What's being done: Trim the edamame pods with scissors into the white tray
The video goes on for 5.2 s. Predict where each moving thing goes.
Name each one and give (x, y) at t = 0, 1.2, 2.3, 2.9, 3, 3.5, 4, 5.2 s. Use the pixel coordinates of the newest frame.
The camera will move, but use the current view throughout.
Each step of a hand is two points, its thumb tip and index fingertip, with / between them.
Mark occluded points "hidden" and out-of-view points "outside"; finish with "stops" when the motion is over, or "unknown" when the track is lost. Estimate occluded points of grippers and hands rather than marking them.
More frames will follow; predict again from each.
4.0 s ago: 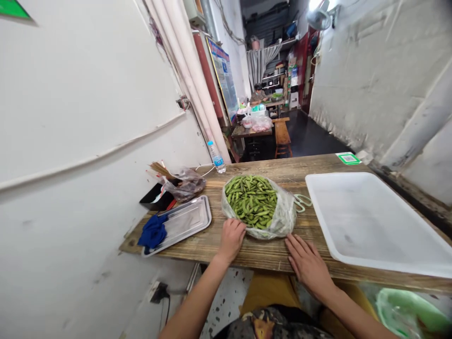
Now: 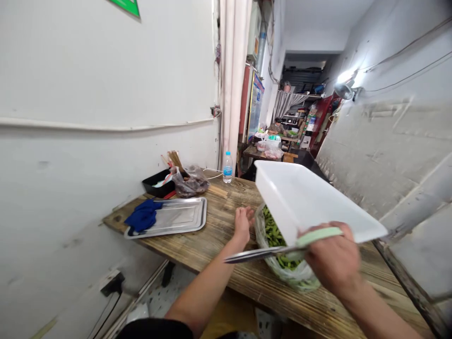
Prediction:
scissors with pale green handles: (290, 249) (225, 210) (303, 270) (320, 277) (315, 273) (306, 272) (310, 272) (306, 272)
white plastic tray: (311, 202) (225, 202) (234, 211) stops
green edamame pod: hidden hidden (282, 235) (286, 244) (288, 246) (287, 249) (289, 246) (224, 219)
right hand: (302, 239)/(301, 241) (226, 220)/(230, 219) (304, 277)/(308, 279) (311, 279)/(314, 268) (306, 276)/(310, 266) (299, 270)/(301, 273) (302, 272)/(305, 270) (300, 273)/(305, 271)

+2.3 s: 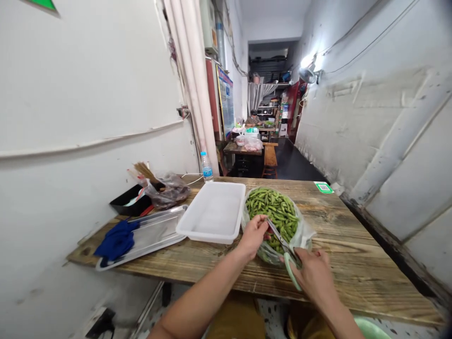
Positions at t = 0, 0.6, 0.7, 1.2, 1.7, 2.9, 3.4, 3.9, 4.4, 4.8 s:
scissors with pale green handles: (287, 250) (301, 252) (296, 249) (289, 251) (292, 250) (290, 251) (290, 246) (289, 248) (290, 251) (290, 254)
green edamame pod: (267, 222) (273, 230) (274, 230) (274, 234) (276, 230) (209, 220) stops
left hand: (272, 220)/(269, 220) (278, 230)/(274, 228) (279, 231)/(275, 229) (279, 230)/(275, 231) (275, 229)/(269, 229) (263, 219)/(261, 218) (271, 231)/(271, 225) (273, 234)/(274, 229) (272, 224)/(263, 224) (277, 226)/(270, 228)
right hand: (288, 256)/(292, 257) (292, 256)/(296, 245) (288, 255)/(292, 245) (281, 251)/(285, 254) (284, 253)/(288, 249) (284, 254)/(289, 250) (285, 247)/(288, 248) (282, 248)/(285, 250) (284, 252)/(290, 250) (282, 255)/(287, 248)

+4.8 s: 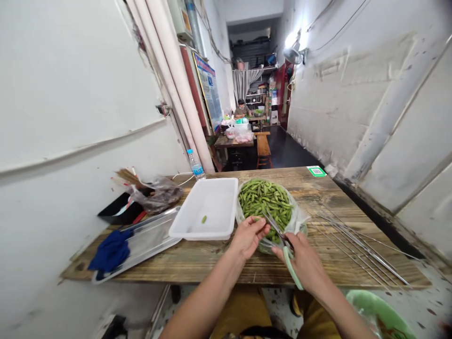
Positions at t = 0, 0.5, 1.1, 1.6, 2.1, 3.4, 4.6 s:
scissors with pale green handles: (285, 244) (283, 246) (285, 250) (294, 241) (292, 241) (287, 239) (284, 238)
green edamame pod: (265, 221) (265, 223) (222, 208) (216, 229) stops
left hand: (268, 219)/(262, 221) (269, 221)/(262, 223) (224, 211)/(225, 203) (255, 214)/(260, 212) unknown
right hand: (276, 247)/(282, 239) (274, 248)/(277, 247) (277, 253)/(282, 249) (285, 243)/(290, 238) (284, 251)/(291, 242) (280, 241)/(284, 243) (275, 238)/(282, 243)

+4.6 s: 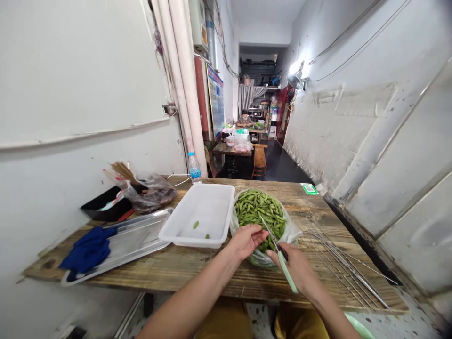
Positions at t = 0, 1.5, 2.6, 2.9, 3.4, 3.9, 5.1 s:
scissors with pale green handles: (278, 251) (310, 263) (293, 256) (285, 254) (279, 258) (281, 257) (297, 260)
green edamame pod: (266, 233) (211, 215) stops
green edamame pod: hidden hidden (267, 227) (262, 232) (262, 238) (261, 233) (201, 216)
left hand: (261, 228)/(261, 228) (242, 230)/(246, 228) (268, 230)/(268, 227) (263, 228)/(267, 231) (265, 237)/(266, 244) (265, 230)/(262, 230) (278, 241)/(275, 243)
right hand: (270, 250)/(275, 256) (303, 259)/(308, 263) (290, 257)/(293, 251) (281, 256)/(284, 250) (272, 259)/(278, 266) (273, 259)/(277, 256) (292, 260)/(293, 257)

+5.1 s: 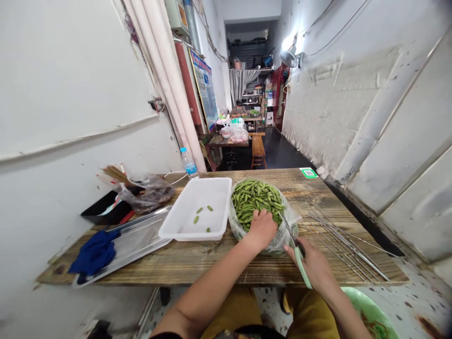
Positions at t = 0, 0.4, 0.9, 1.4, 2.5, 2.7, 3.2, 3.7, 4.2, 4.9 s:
scissors with pale green handles: (295, 245) (293, 245) (286, 244) (285, 246) (286, 247) (286, 247) (281, 241) (279, 238) (278, 240) (282, 240)
green edamame pod: hidden hidden (264, 222) (266, 224) (259, 216) (267, 221) (265, 222) (267, 221) (222, 208) (202, 210)
left hand: (276, 227)/(274, 230) (266, 220)/(265, 222) (266, 224)/(265, 222) (267, 226)/(268, 227) (267, 217)/(260, 217) (267, 216)/(258, 220) (264, 218)/(257, 222) (263, 218)/(258, 223) (222, 211)/(225, 208) (253, 210)/(255, 209)
right hand: (290, 245)/(292, 242) (286, 247)/(291, 243) (278, 246)/(283, 240) (276, 249)/(280, 244) (277, 248)/(281, 248) (277, 247)/(280, 250) (272, 244)/(277, 251) (266, 241)/(274, 248) (267, 245)/(274, 251) (274, 242)/(279, 251)

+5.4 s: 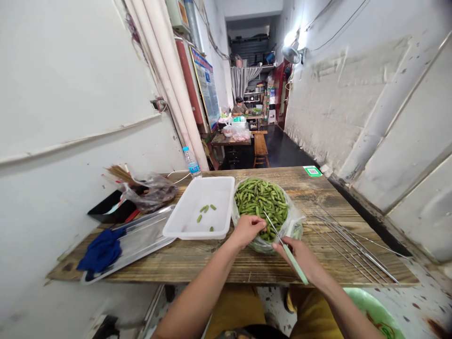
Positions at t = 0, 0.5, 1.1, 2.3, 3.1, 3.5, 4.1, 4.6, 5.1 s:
scissors with pale green handles: (282, 244) (279, 245) (281, 246) (282, 238) (276, 226) (275, 228) (281, 229) (278, 236) (279, 234)
green edamame pod: (265, 224) (262, 221) (228, 206) (202, 220) stops
green edamame pod: hidden hidden hidden (266, 219) (258, 211) (261, 216) (196, 227) stops
left hand: (266, 223)/(268, 227) (263, 218)/(257, 218) (231, 212)/(230, 206) (268, 220)/(270, 218) (256, 205)/(250, 208) (257, 211)/(252, 212) (252, 219)/(252, 218) (261, 215)/(263, 219) (266, 217)/(265, 223)
right hand: (273, 244)/(282, 254) (270, 246)/(276, 256) (272, 248)/(278, 257) (274, 239)/(280, 247) (268, 229)/(276, 234) (268, 230)/(276, 238) (272, 233)/(279, 236) (270, 240)/(277, 237) (271, 236)/(279, 241)

